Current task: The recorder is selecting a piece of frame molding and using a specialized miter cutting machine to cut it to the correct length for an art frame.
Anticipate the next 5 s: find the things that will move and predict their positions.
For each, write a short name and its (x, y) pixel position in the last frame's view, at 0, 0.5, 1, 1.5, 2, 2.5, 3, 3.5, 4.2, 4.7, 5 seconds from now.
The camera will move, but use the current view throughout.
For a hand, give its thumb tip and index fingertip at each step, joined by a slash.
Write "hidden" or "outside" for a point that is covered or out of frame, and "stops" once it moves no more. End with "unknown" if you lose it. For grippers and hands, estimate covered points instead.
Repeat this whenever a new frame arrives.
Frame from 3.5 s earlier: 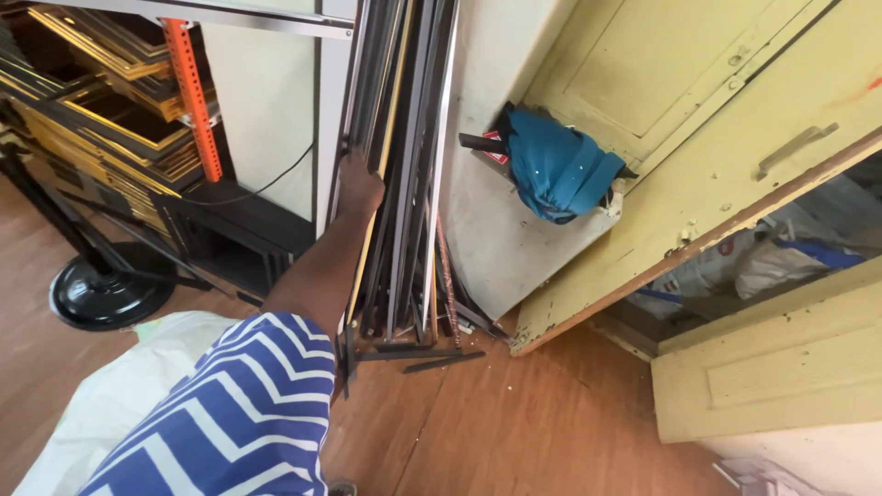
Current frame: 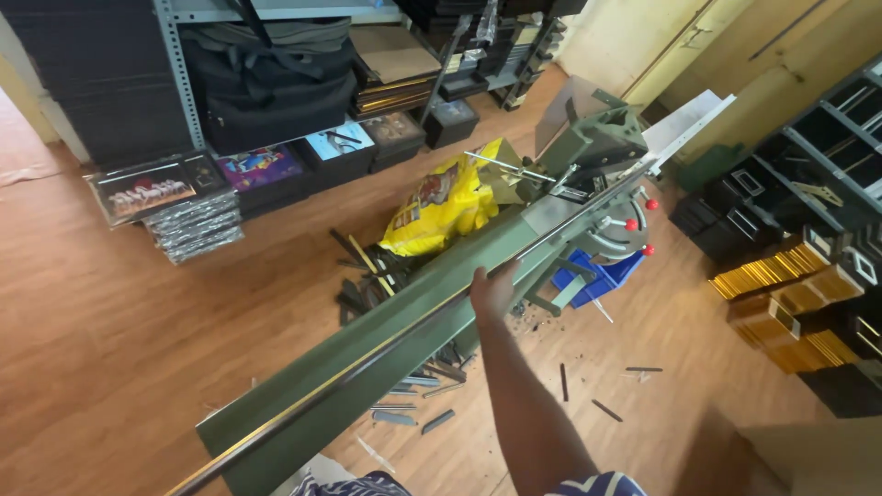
long black and gold molding strip: (434, 314) (447, 310) (451, 289) (475, 278) (497, 277) (496, 267) (503, 258) (515, 247) (524, 241) stops
cutter lever with red knob: (648, 251) (648, 251) (648, 251) (648, 251) (648, 251) (648, 251) (640, 248) (626, 263) (622, 260) (621, 244) (622, 243)
green V-shaped cutter head: (601, 138) (601, 138) (601, 138) (601, 138) (601, 138) (601, 138) (601, 138) (576, 142) (561, 154) (558, 162) (559, 162)
right hand: (479, 267)/(513, 257) (493, 273)/(504, 267) (504, 266)/(497, 261) (503, 265)/(495, 256) (627, 305)/(617, 291) (700, 208)/(696, 206) (654, 236)/(649, 228) (618, 247)/(618, 242) (613, 245)/(618, 244) (614, 234)/(617, 230) (614, 233)/(617, 230)

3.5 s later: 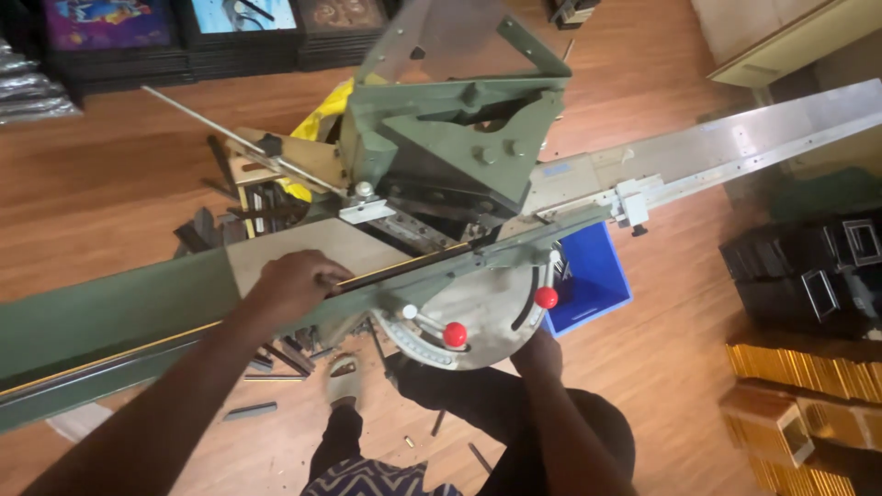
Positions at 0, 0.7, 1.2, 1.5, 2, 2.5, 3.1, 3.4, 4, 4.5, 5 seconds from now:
long black and gold molding strip: (200, 332) (202, 333) (195, 337) (199, 340) (188, 347) (191, 348) (175, 350) (182, 347) (179, 340) (204, 330) (204, 338)
cutter lever with red knob: (533, 350) (543, 335) (553, 310) (555, 309) (547, 336) (556, 304) (554, 320) (534, 355) (535, 352) (536, 347) (554, 320)
green V-shaped cutter head: (455, 145) (446, 157) (436, 168) (437, 169) (439, 167) (439, 175) (436, 161) (446, 144) (442, 138) (442, 138) (440, 156)
left hand: (333, 291)/(347, 280) (333, 290)/(349, 279) (328, 297)/(334, 289) (331, 298)/(339, 289) (325, 299)/(342, 289) (326, 303)/(336, 294) (328, 297)/(341, 288) (342, 283)/(351, 281) (316, 294)/(315, 285) (358, 273)/(358, 272) (360, 281)/(352, 282)
right hand: (507, 338)/(517, 326) (518, 322)/(529, 321) (528, 305)/(536, 300) (529, 303)/(536, 300) (520, 321)/(532, 321) (530, 300)/(536, 294) (521, 313)/(532, 311) (503, 336)/(516, 328) (505, 331)/(516, 327) (504, 327)/(517, 323) (521, 311)/(533, 312)

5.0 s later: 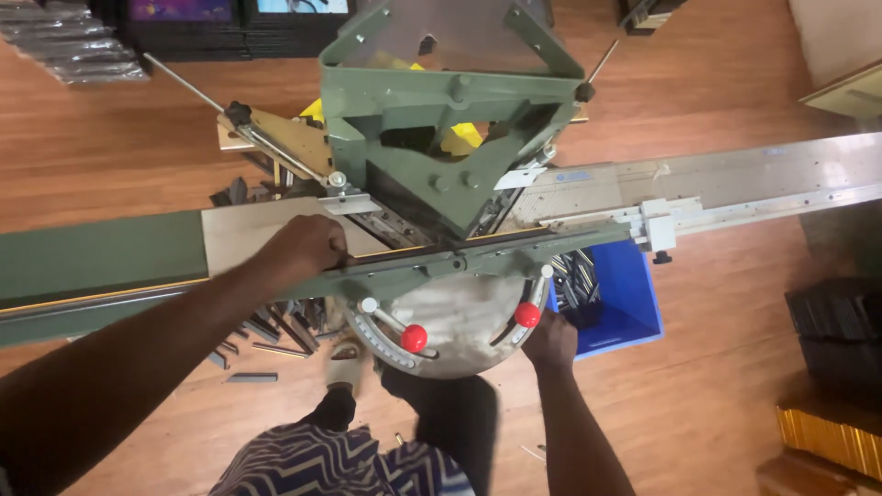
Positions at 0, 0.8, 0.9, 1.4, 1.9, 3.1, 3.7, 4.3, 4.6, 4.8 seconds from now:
long black and gold molding strip: (179, 289) (180, 288) (177, 291) (199, 281) (143, 290) (176, 294) (189, 286) (204, 283) (206, 288) (207, 290)
short black and gold molding piece: hidden hidden hidden (513, 230) (516, 238) (462, 309) stops
cutter lever with red knob: (550, 336) (557, 317) (558, 319) (524, 370) (517, 384) hidden (549, 340) (546, 342) (560, 320) (562, 322)
green V-shaped cutter head: (452, 142) (452, 149) (447, 152) (459, 124) (446, 129) (446, 129) (452, 140) (453, 140) (453, 153) (449, 158)
left hand: (346, 259)/(339, 259) (340, 261)/(333, 261) (340, 262)/(332, 261) (347, 252)/(344, 250) (280, 262)/(287, 259) (337, 261)/(343, 258) (356, 260)/(352, 261) (364, 260)/(347, 260) (364, 267)/(327, 264) (364, 263)/(326, 261)
right hand: (522, 320)/(534, 323) (526, 306)/(539, 305) (527, 307)/(539, 305) (505, 334)/(520, 331) (566, 250)/(549, 212) (491, 335)/(495, 338) (518, 327)/(530, 329) (523, 322)/(536, 326) (530, 310)/(543, 308) (533, 307)/(543, 307)

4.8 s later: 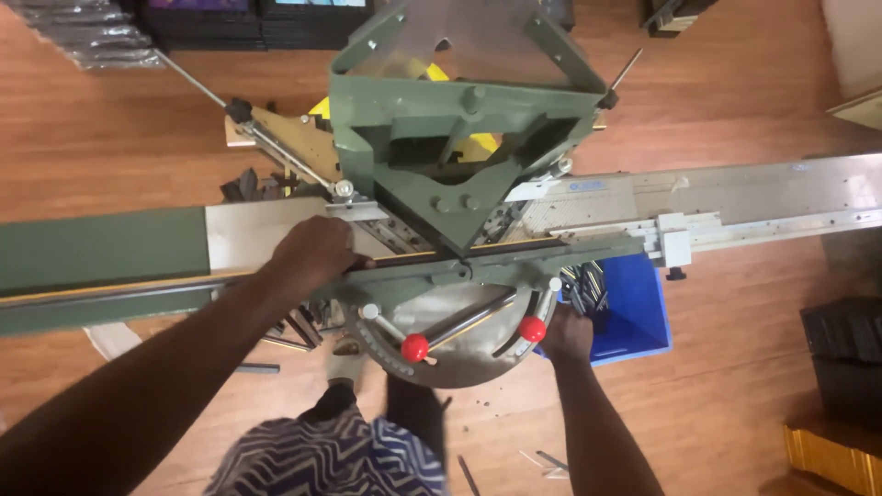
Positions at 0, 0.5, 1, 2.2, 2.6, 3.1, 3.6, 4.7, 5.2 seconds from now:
long black and gold molding strip: (214, 284) (206, 269) (119, 273) (197, 274) (190, 280) (200, 279) (196, 279) (206, 275) (122, 284)
short black and gold molding piece: hidden (532, 234) (527, 232) (470, 322) stops
cutter lever with red knob: (568, 332) (525, 375) (525, 384) (513, 389) (521, 375) (548, 354) (543, 362) (511, 381) (494, 410)
green V-shaped cutter head: (463, 160) (474, 124) (445, 135) (445, 135) (456, 133) (467, 148) (463, 147) (464, 131) (439, 136)
left hand: (371, 263)/(334, 259) (356, 250)/(347, 242) (249, 254)/(252, 250) (368, 253)/(377, 246) (354, 253)/(373, 250) (349, 256)/(349, 259) (355, 258)/(346, 254) (352, 253)/(351, 253) (253, 263)/(259, 261)
right hand: (539, 314)/(549, 314) (522, 339)/(537, 340) (573, 249)/(550, 220) (515, 357)/(525, 356) (495, 349)/(504, 348) (517, 333)/(530, 335) (518, 338)/(530, 341) (492, 350)/(509, 349) (568, 265)/(568, 231)

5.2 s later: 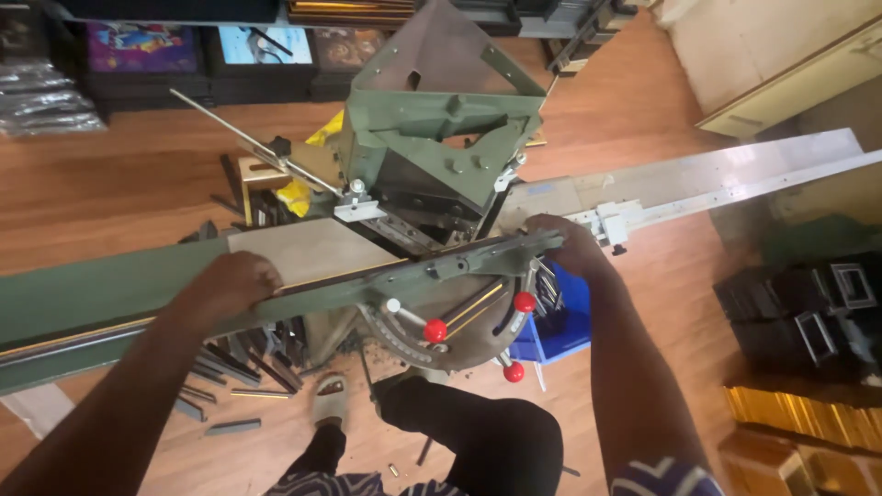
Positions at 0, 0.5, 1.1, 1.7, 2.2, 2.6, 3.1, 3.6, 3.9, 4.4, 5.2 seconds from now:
long black and gold molding strip: (152, 325) (152, 327) (134, 336) (135, 336) (188, 314) (195, 316) (212, 305) (216, 308) (212, 310) (208, 310) (200, 313)
short black and gold molding piece: (507, 238) (499, 241) (473, 245) (579, 209) (483, 324) (476, 314) stops
cutter lever with red knob: (513, 371) (513, 371) (513, 371) (513, 371) (513, 371) (517, 370) (539, 331) (541, 330) (545, 315) (550, 305) (509, 375)
green V-shaped cutter head: (444, 145) (444, 145) (444, 145) (444, 145) (444, 145) (444, 145) (448, 156) (449, 167) (449, 160) (444, 171) (440, 143)
left hand: (273, 290)/(276, 289) (283, 295)/(288, 291) (262, 300)/(266, 298) (278, 297)/(281, 293) (324, 281)/(330, 274) (348, 275)/(348, 272) (351, 272)/(350, 273) (352, 274)/(347, 275) (351, 273)/(345, 275) (350, 274)/(346, 274) (344, 276)/(346, 271)
right hand: (541, 248)/(536, 221) (541, 239)/(525, 220) (499, 242)/(484, 238) (585, 246)/(583, 239) (470, 341)/(464, 339) (501, 342)/(508, 336) (508, 324)/(518, 323) (512, 320)/(520, 322) (515, 311)/(526, 310) (520, 305)/(529, 303) (556, 264)/(555, 246)

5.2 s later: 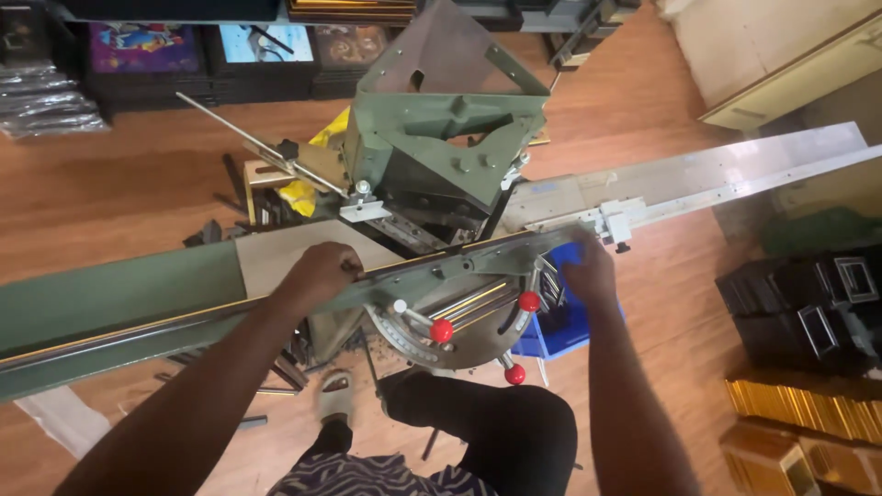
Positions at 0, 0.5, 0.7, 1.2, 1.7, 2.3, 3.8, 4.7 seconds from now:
long black and gold molding strip: (214, 313) (175, 326) (211, 320) (208, 318) (215, 318) (215, 317) (228, 308) (233, 309)
short black and gold molding piece: (499, 240) (525, 241) (627, 232) (496, 322) (485, 319) stops
cutter lever with red knob: (514, 373) (514, 373) (514, 373) (513, 370) (512, 366) (546, 328) (527, 362) (522, 375)
green V-shaped cutter head: (448, 145) (448, 145) (448, 145) (448, 145) (448, 145) (445, 168) (452, 152) (457, 149)
left hand: (353, 277)/(355, 272) (299, 288)/(308, 284) (355, 278)/(358, 274) (341, 281)/(346, 274) (357, 278)/(359, 275) (359, 280)/(356, 280) (364, 276)/(362, 273) (369, 275)/(356, 273)
right hand: (563, 265)/(563, 247) (547, 250)/(535, 232) (572, 253)/(572, 246) (486, 320)/(475, 339) (488, 359)/(503, 337) (518, 320)/(527, 320) (503, 340)/(515, 340) (539, 261)/(517, 237)

